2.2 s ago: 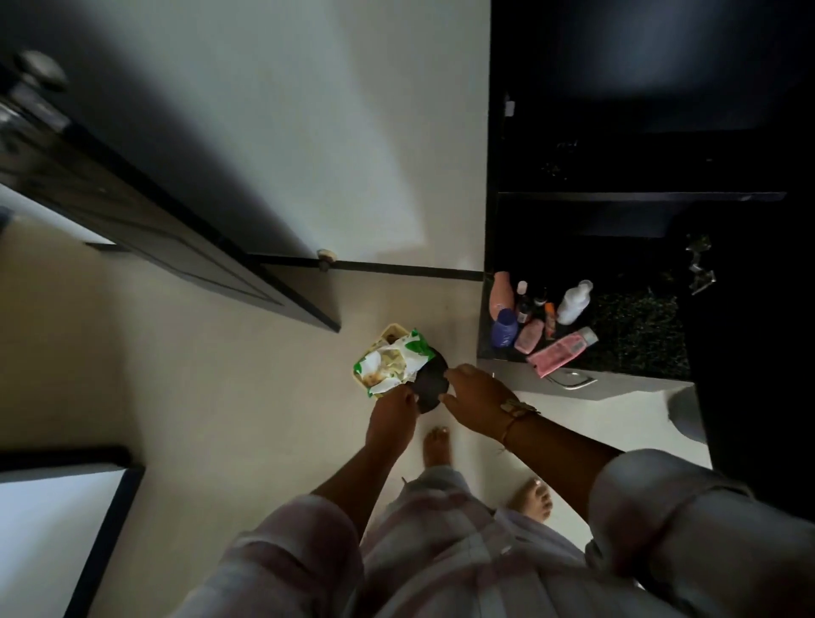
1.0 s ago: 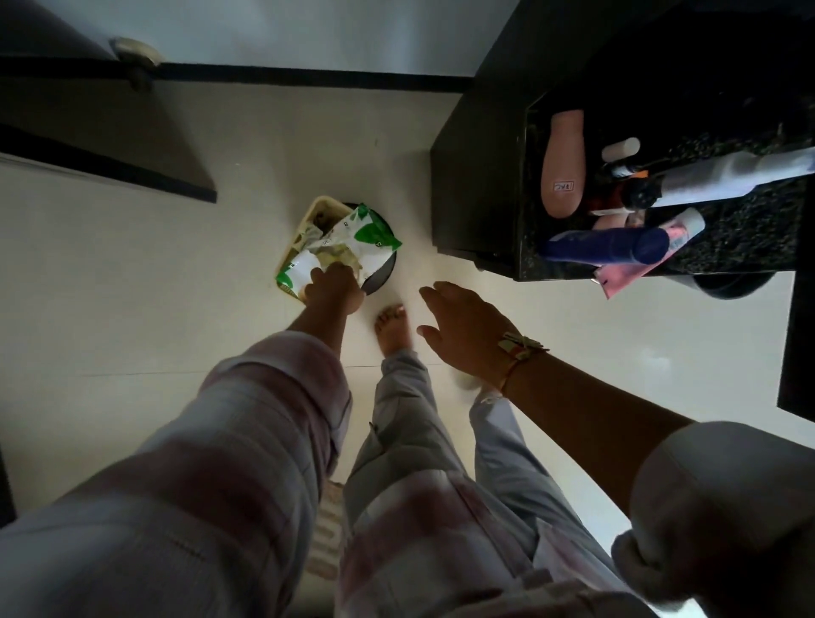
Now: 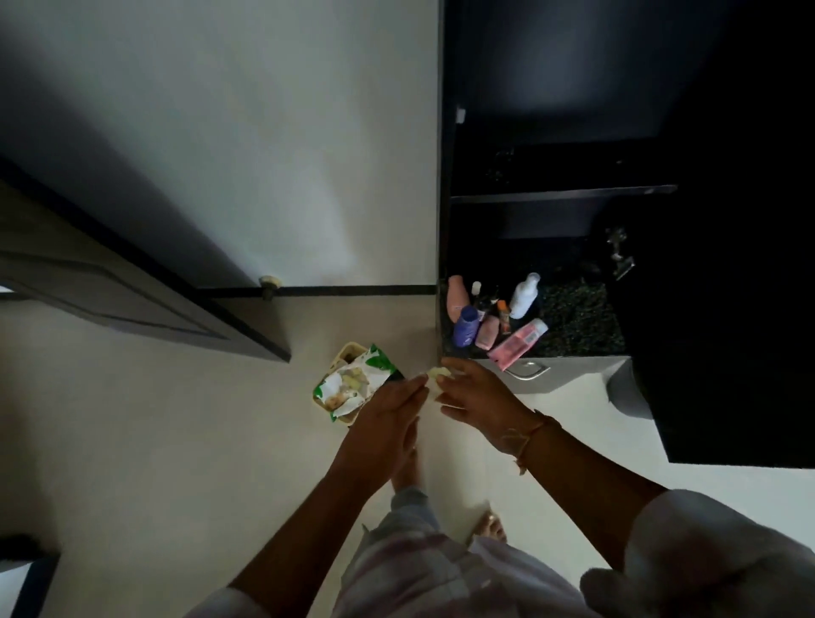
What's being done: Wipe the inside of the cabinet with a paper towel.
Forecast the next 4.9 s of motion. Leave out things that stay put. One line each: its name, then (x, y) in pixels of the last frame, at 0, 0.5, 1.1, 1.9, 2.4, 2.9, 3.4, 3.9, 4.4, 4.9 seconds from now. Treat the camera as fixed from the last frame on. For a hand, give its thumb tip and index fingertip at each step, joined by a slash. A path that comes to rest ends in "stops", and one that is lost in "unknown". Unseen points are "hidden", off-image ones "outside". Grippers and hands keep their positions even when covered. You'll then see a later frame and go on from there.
pale yellow paper towel: (437, 378) (542, 420) (591, 424) (560, 351) (625, 377) (616, 334) (619, 327) (605, 280) (618, 296) (632, 315)
left hand: (421, 423)/(429, 387) (530, 409)/(521, 400) (570, 408)/(567, 381) (544, 339)/(539, 323) (559, 386)/(557, 369) (566, 357)/(570, 326) stops
right hand: (439, 380)/(439, 367) (543, 417)/(534, 402) (601, 418)/(604, 407) (568, 350)/(556, 341) (615, 392)/(605, 388) (609, 348)/(608, 338) (611, 356)/(608, 353) (597, 296)/(595, 284) unknown

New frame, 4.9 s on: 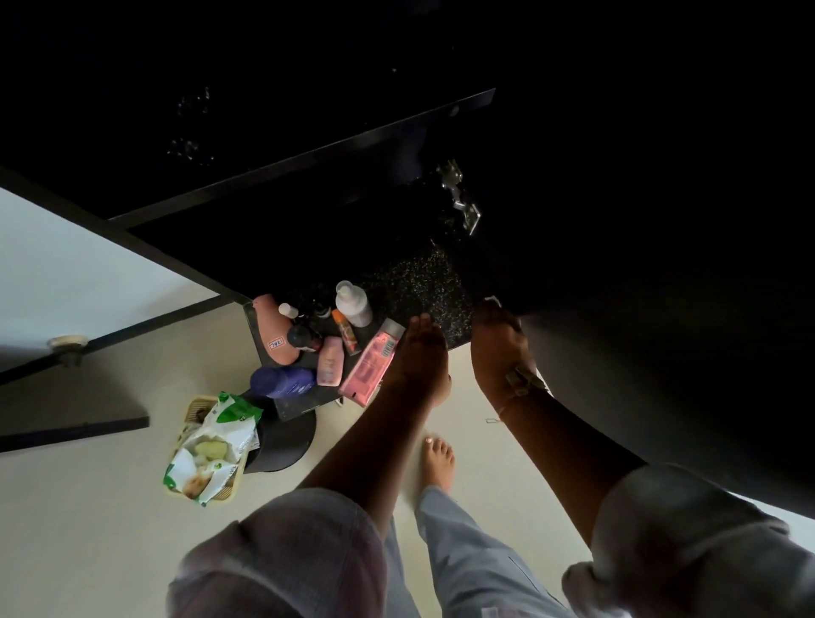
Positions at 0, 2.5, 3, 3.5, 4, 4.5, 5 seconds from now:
pale yellow paper towel: (492, 301) (422, 301) (463, 315) (425, 280) (409, 299) (414, 363) (396, 280)
left hand: (440, 359)/(430, 312) (434, 409)/(425, 360) (422, 399)/(412, 353) (429, 392)/(408, 343) (430, 396)/(411, 349) (429, 419)/(409, 368) (432, 416)/(404, 365)
right hand: (495, 372)/(489, 364) (422, 311)/(416, 304) (458, 324)/(454, 318) (424, 279)/(423, 277) (422, 295)/(407, 291) (435, 366)/(414, 359) (395, 279)/(392, 277)

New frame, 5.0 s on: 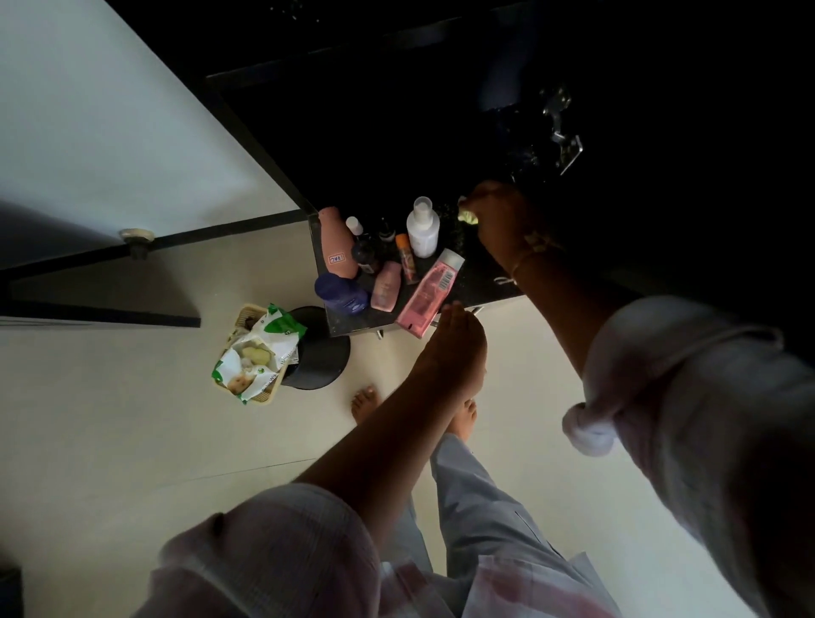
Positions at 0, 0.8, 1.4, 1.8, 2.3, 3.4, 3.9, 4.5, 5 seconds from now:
pale yellow paper towel: (467, 214) (472, 267) (472, 297) (500, 280) (542, 263) (505, 288) (477, 340) (354, 395) (235, 374)
left hand: (480, 359)/(460, 304) (481, 369)/(463, 311) (463, 350)/(459, 316) (463, 350)/(461, 314) (471, 354)/(463, 313) (476, 358)/(462, 313) (472, 356)/(465, 322) (345, 410)/(338, 404) (215, 386)/(209, 377)
right hand: (468, 212)/(463, 211) (472, 272)/(469, 275) (486, 301)/(474, 290) (505, 286)/(500, 291) (559, 272)/(552, 270) (528, 300)/(511, 284) (491, 345)/(480, 341) (342, 411)/(341, 405) (231, 383)/(234, 373)

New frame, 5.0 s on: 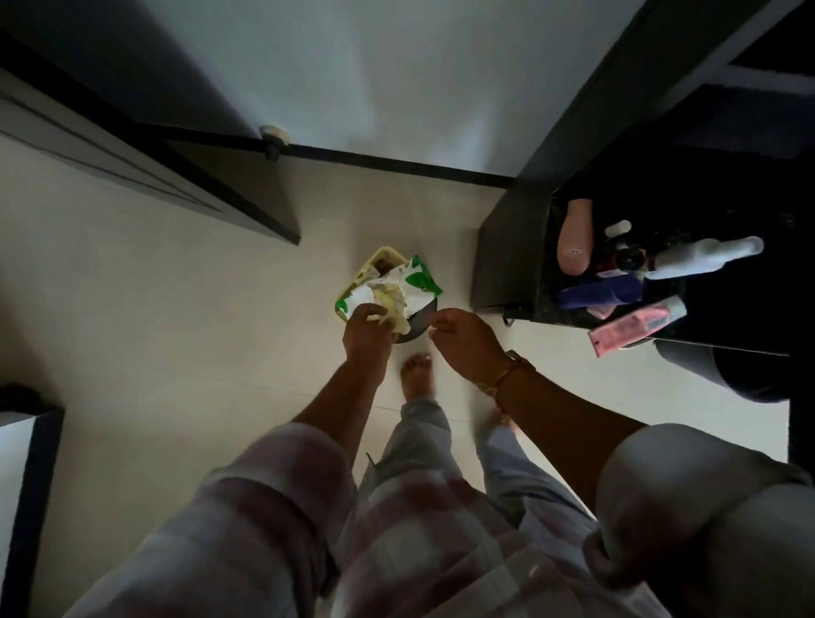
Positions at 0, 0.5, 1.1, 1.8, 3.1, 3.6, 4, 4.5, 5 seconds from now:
pink tube with white cap: (635, 326) (635, 326) (635, 326) (635, 326) (640, 323) (755, 321) (777, 297) (783, 292) (784, 302)
left hand: (394, 325)/(388, 315) (383, 299)/(383, 294) (427, 316)/(418, 311) (623, 390)/(607, 350) (631, 352)/(635, 337) (715, 345)/(719, 314) (735, 330)/(732, 300) (736, 340)/(729, 307) (726, 337)/(717, 305)
right hand: (434, 332)/(429, 322) (419, 327)/(411, 310) (449, 337)/(447, 315) (646, 408)/(652, 376) (622, 342)/(613, 354) (792, 322)/(765, 330) outside/(795, 302) (796, 303)/(781, 296) (756, 302)/(765, 274)

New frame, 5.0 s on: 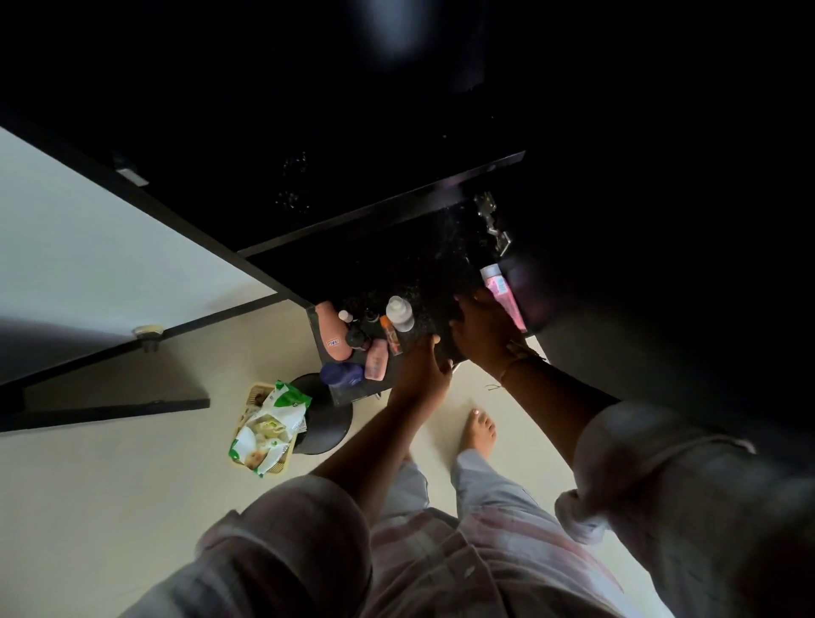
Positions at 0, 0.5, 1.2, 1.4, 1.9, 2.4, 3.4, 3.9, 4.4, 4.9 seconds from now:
white bottle: (400, 313) (401, 311) (469, 260) (474, 252) (474, 260) stops
blue bottle: (341, 373) (341, 373) (341, 373) (341, 373) (341, 373) (344, 374) (347, 378) (445, 308) (473, 287) (476, 286)
small pink bottle: (376, 359) (376, 359) (376, 359) (376, 359) (376, 359) (376, 359) (388, 365) (480, 326) (491, 318) (493, 318)
left hand: (448, 358)/(437, 336) (414, 363)/(403, 343) (428, 346)/(413, 325) (427, 345)/(413, 324) (430, 351)/(417, 328) (350, 398)/(329, 365) (343, 388)/(332, 368) (448, 306)/(436, 296) (480, 285)/(475, 276) (483, 289)/(479, 279)
right hand: (455, 323)/(458, 298) (396, 331)/(400, 296) (470, 252)/(472, 262) (476, 241)/(477, 252) (469, 266)/(484, 280) (380, 356)/(400, 356) (378, 370)/(392, 374) (476, 313)/(487, 345) (488, 312)/(505, 326) (496, 332)/(509, 327)

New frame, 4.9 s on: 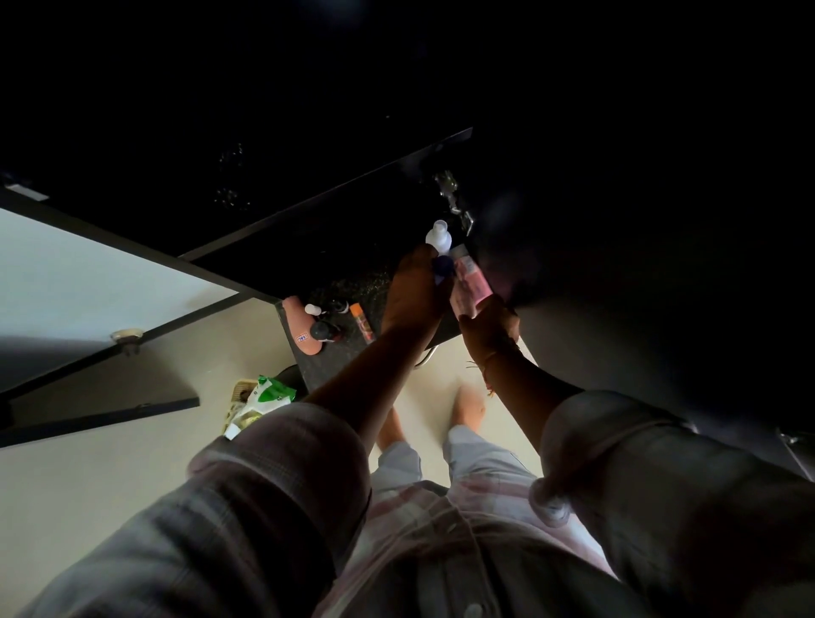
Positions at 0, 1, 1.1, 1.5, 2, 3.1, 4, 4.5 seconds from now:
small orange-capped tube: (363, 322) (360, 321) (361, 321) (361, 322) (413, 321) (436, 307) (429, 310) (429, 310)
dark bottle with black cap: (323, 331) (323, 331) (321, 329) (328, 333) (379, 314) (417, 270) stops
left hand: (446, 273)/(442, 263) (325, 349)/(312, 329) (319, 348)/(304, 322) (330, 337)/(326, 321) (380, 324)/(373, 302) (424, 271)/(413, 254) (308, 329)/(295, 299) (313, 309)/(318, 295)
right hand: (466, 314)/(479, 307) (363, 337)/(372, 339) (357, 335)/(369, 332) (364, 333)/(370, 334) (405, 333)/(420, 330) (450, 316)/(458, 311) (329, 314)/(330, 284) (347, 312)/(340, 296)

